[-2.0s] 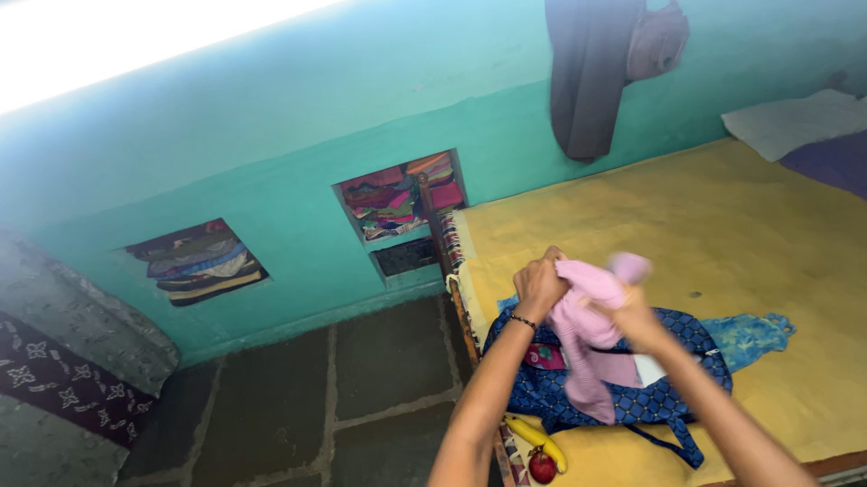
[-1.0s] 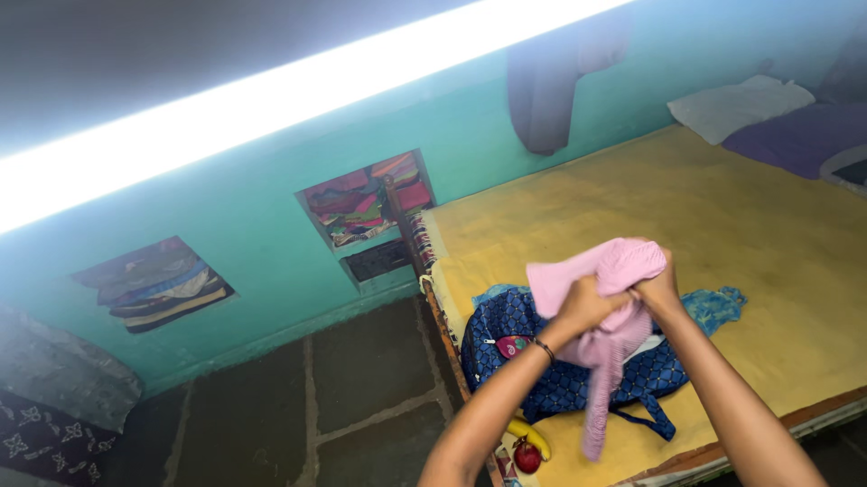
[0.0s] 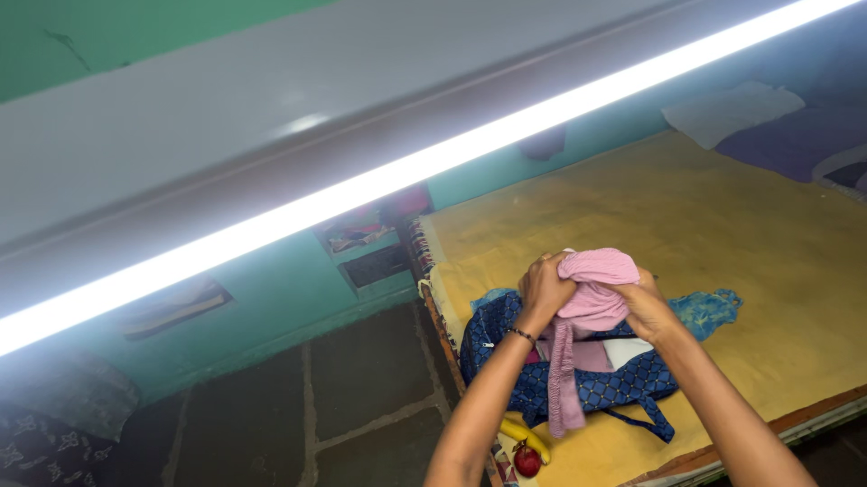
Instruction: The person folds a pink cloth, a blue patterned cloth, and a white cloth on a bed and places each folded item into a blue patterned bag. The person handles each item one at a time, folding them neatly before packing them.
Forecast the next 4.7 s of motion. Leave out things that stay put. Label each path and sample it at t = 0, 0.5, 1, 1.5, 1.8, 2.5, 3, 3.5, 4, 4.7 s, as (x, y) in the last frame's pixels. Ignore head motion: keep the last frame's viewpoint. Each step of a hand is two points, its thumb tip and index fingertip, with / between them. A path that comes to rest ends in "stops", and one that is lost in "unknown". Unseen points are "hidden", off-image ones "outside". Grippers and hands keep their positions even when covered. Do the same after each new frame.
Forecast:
pink ribbed pants: (593, 295) (615, 295) (589, 300) (595, 323) (579, 318) (553, 304) (536, 313) (542, 311) (534, 309) (538, 326)
left hand: (570, 273)/(572, 253) (611, 287)/(607, 262) (565, 258)/(567, 242) (595, 293)/(604, 286) (569, 281)/(590, 282) (550, 261)/(569, 256) (551, 268)/(560, 269) (558, 286)/(555, 270) (542, 276)/(545, 274) (520, 248)/(543, 249)
right hand: (603, 277)/(598, 263) (632, 256)/(633, 253) (616, 278)/(601, 261) (616, 264)/(610, 251) (598, 286)/(584, 277) (575, 257)/(592, 272) (571, 270)/(568, 251) (585, 244)/(582, 244) (571, 259)/(571, 256) (554, 261)/(560, 253)

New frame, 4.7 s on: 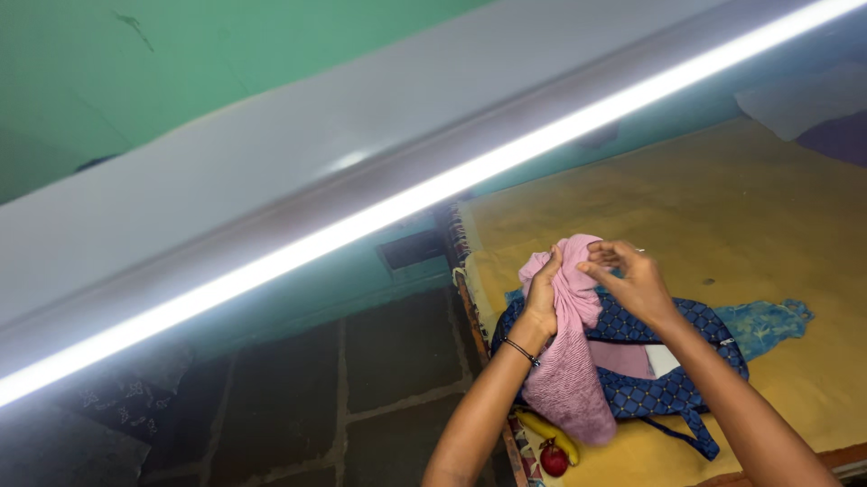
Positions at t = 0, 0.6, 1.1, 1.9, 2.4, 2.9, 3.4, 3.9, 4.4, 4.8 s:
pink ribbed pants: (569, 331) (547, 280) (540, 260) (572, 286) (580, 300) (578, 280) (610, 297) (593, 276) (587, 304) (571, 303)
left hand: (557, 250)/(582, 251) (460, 251)/(473, 255) (505, 222)/(471, 222) (542, 226)/(535, 228) (525, 220)/(537, 215) (519, 210)/(514, 210) (554, 259)/(573, 261) (556, 238)/(584, 214) (596, 215)/(589, 200) (587, 231)/(588, 193)
right hand: (592, 266)/(599, 258) (700, 226)/(706, 209) (665, 258)/(674, 233) (616, 251)/(590, 250) (623, 267)/(604, 269) (633, 241)/(623, 235) (643, 213)/(641, 206) (641, 216)/(640, 207) (594, 240)/(599, 201) (579, 246)/(573, 172)

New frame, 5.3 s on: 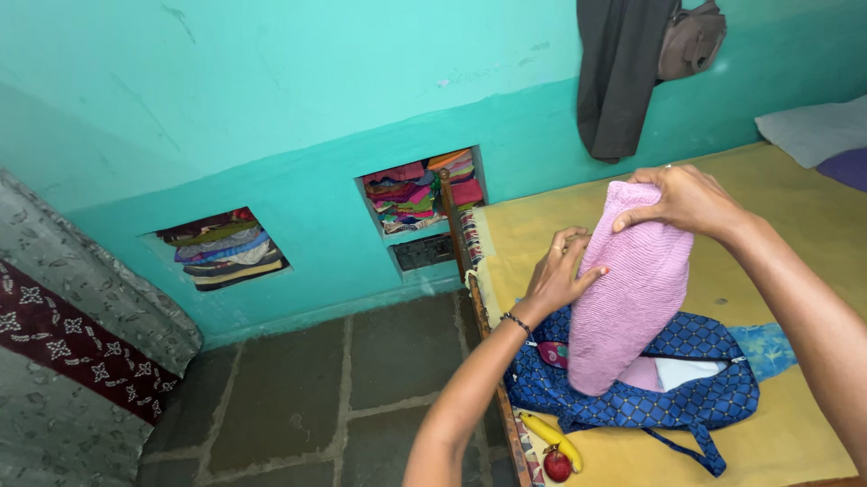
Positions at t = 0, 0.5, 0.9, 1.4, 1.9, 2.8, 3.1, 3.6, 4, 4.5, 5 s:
pink ribbed pants: (630, 284) (646, 283) (646, 255) (660, 285) (639, 305) (628, 289) (630, 292) (644, 283) (622, 289) (629, 280) (569, 306)
left hand: (608, 270)/(592, 235) (625, 300)/(606, 282) (607, 285)/(602, 277) (607, 302)/(604, 285) (598, 259)/(613, 264) (608, 233)/(611, 222) (607, 258)/(605, 218) (618, 236)/(601, 234) (639, 247)/(629, 243) (552, 260)/(575, 275) (547, 275)/(583, 253)
right hand: (618, 229)/(631, 189) (651, 214)/(673, 179) (716, 187)/(716, 174) (707, 203)/(684, 157) (701, 257)/(649, 251) (667, 233)/(685, 225) (672, 258)/(673, 225) (692, 227)/(695, 226) (644, 267)/(654, 203) (609, 234)/(638, 260) (590, 306)/(583, 286)

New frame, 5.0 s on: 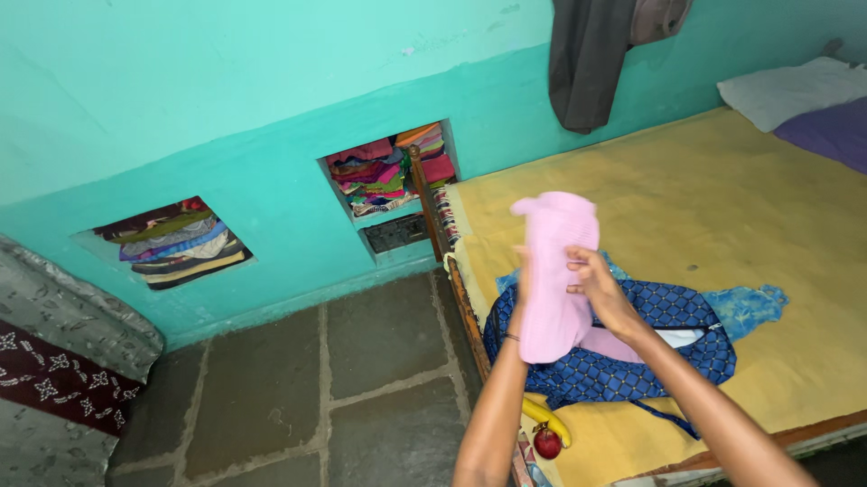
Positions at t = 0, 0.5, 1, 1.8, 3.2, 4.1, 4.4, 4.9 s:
pink ribbed pants: (557, 277) (629, 289) (636, 311) (574, 323) (553, 335) (560, 321) (550, 326) (558, 328)
left hand: (534, 249)/(568, 223) (581, 282)/(586, 272) (531, 346)/(530, 341) (529, 323)/(529, 310) (539, 368)/(550, 357) (552, 334)/(551, 302) (531, 331)/(534, 319) (517, 335)/(515, 331)
right hand: (577, 276)/(568, 256) (652, 278)/(629, 272) (641, 314)/(643, 308) (551, 341)/(560, 331) (545, 339)/(540, 327) (527, 348)/(525, 326) (523, 354)/(519, 335) (605, 361)/(608, 340)

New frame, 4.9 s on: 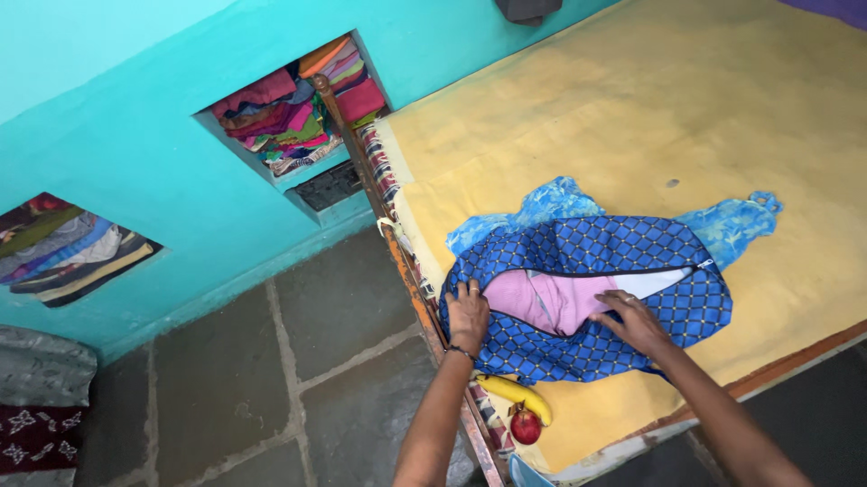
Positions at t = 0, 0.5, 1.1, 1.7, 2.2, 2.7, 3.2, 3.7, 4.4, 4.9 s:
light blue floral shorts: (539, 208) (539, 208) (539, 208) (539, 208) (542, 206) (539, 208) (540, 188) (578, 232) (573, 283) (562, 195)
left hand: (480, 307)/(477, 302) (497, 316)/(497, 313) (524, 286)/(529, 273) (515, 275)/(508, 241) (521, 244)/(513, 214) (511, 243)/(509, 217) (545, 223)/(543, 195) (527, 245)/(529, 237) (526, 249)/(504, 229) (473, 142)/(479, 122)
right hand: (588, 323)/(589, 295) (553, 322)/(549, 303) (628, 300)/(624, 283) (619, 253)/(618, 231) (581, 215)/(591, 197) (563, 202)/(570, 202) (557, 192)/(557, 202) (629, 209)/(603, 206) (666, 203)/(644, 188) (681, 148)/(673, 122)

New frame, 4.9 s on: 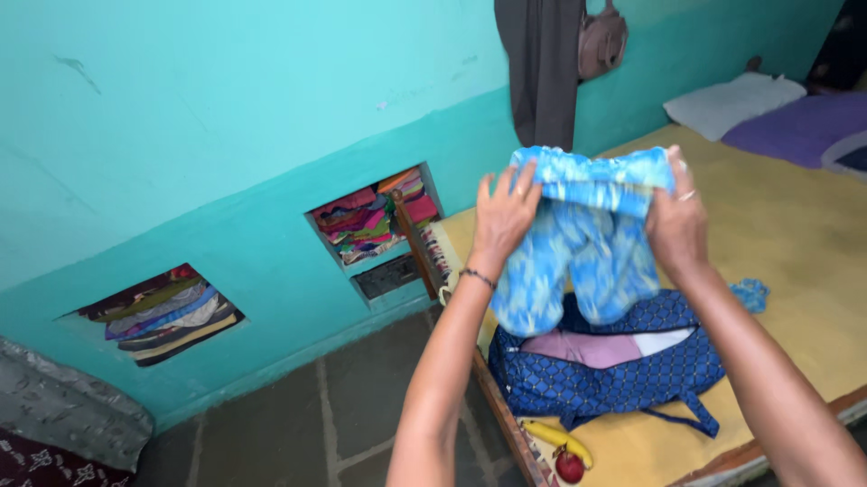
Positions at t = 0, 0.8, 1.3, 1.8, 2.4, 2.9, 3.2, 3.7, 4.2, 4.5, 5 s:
light blue floral shorts: (583, 237) (598, 293) (607, 287) (628, 300) (636, 316) (626, 305) (625, 295) (617, 299) (594, 299) (606, 325) (646, 315)
left hand: (529, 204)/(532, 194) (544, 241)/(543, 226) (569, 236)/(546, 228) (580, 269)/(616, 248) (577, 279)/(623, 249) (589, 271)/(601, 256) (584, 266)/(602, 247) (593, 251)/(589, 235) (595, 250)/(575, 225) (596, 271)/(598, 245) (615, 287)/(605, 247)
right hand: (651, 211)/(645, 197) (653, 254)/(654, 248) (658, 226)/(664, 222) (666, 231)/(677, 221) (676, 232)/(660, 203) (688, 244)/(682, 236) (688, 241)/(693, 236) (617, 267)/(626, 245) (600, 275)/(593, 251) (604, 264)/(603, 234) (621, 249)/(629, 236)

